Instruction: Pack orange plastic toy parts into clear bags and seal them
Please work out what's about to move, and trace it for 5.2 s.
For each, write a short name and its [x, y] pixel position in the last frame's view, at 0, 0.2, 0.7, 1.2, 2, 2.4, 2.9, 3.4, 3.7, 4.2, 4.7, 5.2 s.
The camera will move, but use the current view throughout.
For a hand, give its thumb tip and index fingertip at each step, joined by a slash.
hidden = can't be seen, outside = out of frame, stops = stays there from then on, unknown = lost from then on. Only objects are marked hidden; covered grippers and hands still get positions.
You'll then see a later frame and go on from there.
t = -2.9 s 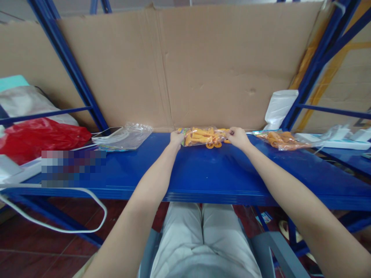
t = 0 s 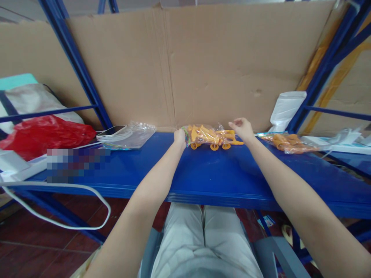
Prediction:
clear plastic bag with colorful header: [204, 134] [199, 131] [204, 129] [207, 127] [209, 128] [208, 125] [207, 124] [208, 127] [208, 126] [207, 126] [207, 125] [205, 128]
left hand: [186, 131]/[187, 127] [184, 128]/[184, 125] [196, 119]/[194, 121] unknown
right hand: [228, 122]/[232, 121] [208, 131]/[211, 123] [216, 127]/[211, 117] [218, 120]/[213, 120] [223, 117]/[219, 119] [220, 113]/[217, 114] [220, 112]/[216, 112] [220, 114]/[217, 116] [221, 114]/[215, 114] [218, 115]/[215, 116] [218, 114]/[215, 114] [216, 122]/[216, 125]

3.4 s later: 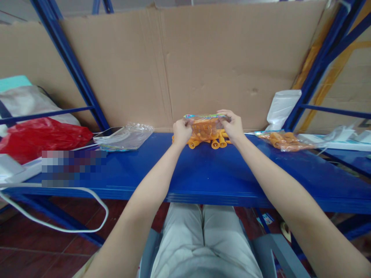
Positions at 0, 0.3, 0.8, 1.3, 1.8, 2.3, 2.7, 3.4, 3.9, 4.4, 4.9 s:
clear plastic bag with colorful header: [205, 127] [205, 126] [204, 126] [204, 125] [202, 128] [202, 127] [202, 128] [203, 124] [205, 123] [202, 123] [203, 118]
right hand: [217, 114]/[214, 115] [217, 113]/[212, 113] [215, 115]/[212, 115] [215, 113]/[212, 114] [213, 122]/[213, 125] [217, 125]/[213, 123] [214, 127]/[211, 126] [212, 121]/[212, 124] [213, 120]/[215, 120] [214, 122]/[216, 125] [216, 124]/[218, 124]

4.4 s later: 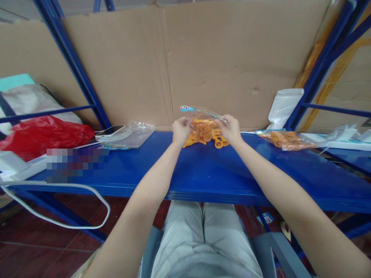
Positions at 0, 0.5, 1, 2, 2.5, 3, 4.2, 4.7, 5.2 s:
clear plastic bag with colorful header: [203, 121] [204, 117] [203, 116] [209, 115] [195, 110] [186, 98] [199, 116] [206, 120] [203, 129]
left hand: [190, 120]/[193, 121] [196, 118]/[194, 117] [196, 119]/[195, 122] [204, 121]/[203, 120] [194, 115]/[195, 117] [185, 107]/[187, 108] [197, 118]/[196, 116] [194, 123]/[196, 116] [189, 114]/[195, 121]
right hand: [215, 121]/[217, 123] [217, 123]/[219, 122] [211, 123]/[215, 122] [224, 114]/[221, 112] [210, 133]/[215, 123] [212, 140]/[210, 136] [199, 142]/[201, 139] unknown

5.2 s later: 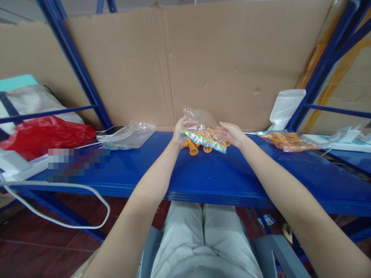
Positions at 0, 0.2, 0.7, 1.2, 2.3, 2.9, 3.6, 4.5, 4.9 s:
clear plastic bag with colorful header: [203, 130] [205, 133] [206, 129] [211, 129] [215, 130] [218, 130] [218, 132] [221, 133] [222, 134]
left hand: [189, 115]/[196, 122] [198, 125]/[199, 120] [196, 129]/[184, 118] [200, 132]/[199, 127] [196, 129]/[198, 126] [197, 127]/[199, 127] [197, 124]/[197, 128] stops
right hand: [219, 123]/[220, 124] [218, 129]/[219, 126] [222, 125]/[224, 124] [226, 122]/[230, 122] [232, 115]/[234, 121] [235, 114]/[235, 118] [240, 115]/[239, 119] [243, 119]/[245, 121] [245, 120]/[247, 121]

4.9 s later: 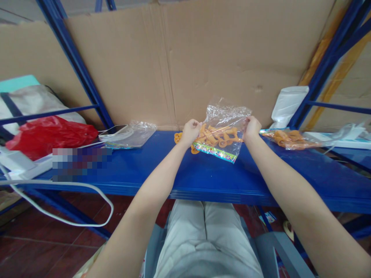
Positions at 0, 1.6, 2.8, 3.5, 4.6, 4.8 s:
clear plastic bag with colorful header: [223, 133] [214, 115] [195, 117] [201, 120] [198, 133] [198, 131]
left hand: [201, 123]/[199, 127] [185, 118]/[186, 125] [177, 123]/[178, 124] [182, 125]/[180, 125] [175, 127]/[177, 127] [172, 124]/[177, 125]
right hand: [247, 118]/[249, 119] [229, 113]/[232, 122] [231, 110]/[220, 123] [208, 140]/[211, 142] [219, 133]/[218, 135] [220, 132]/[219, 133]

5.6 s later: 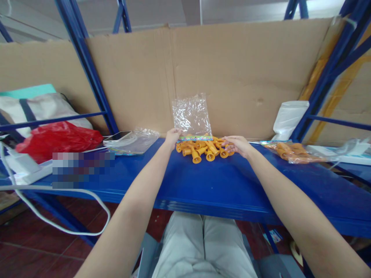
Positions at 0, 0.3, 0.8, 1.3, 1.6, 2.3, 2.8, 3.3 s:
clear plastic bag with colorful header: [192, 117] [166, 123] [149, 132] [135, 139] [138, 139] [134, 141] stops
left hand: [182, 131]/[182, 130] [151, 130]/[154, 129] unknown
right hand: [222, 137]/[221, 139] [221, 142]/[221, 143] [222, 142]/[220, 144] [221, 143]/[220, 145] [221, 143]/[220, 145] [235, 127]/[232, 129] unknown

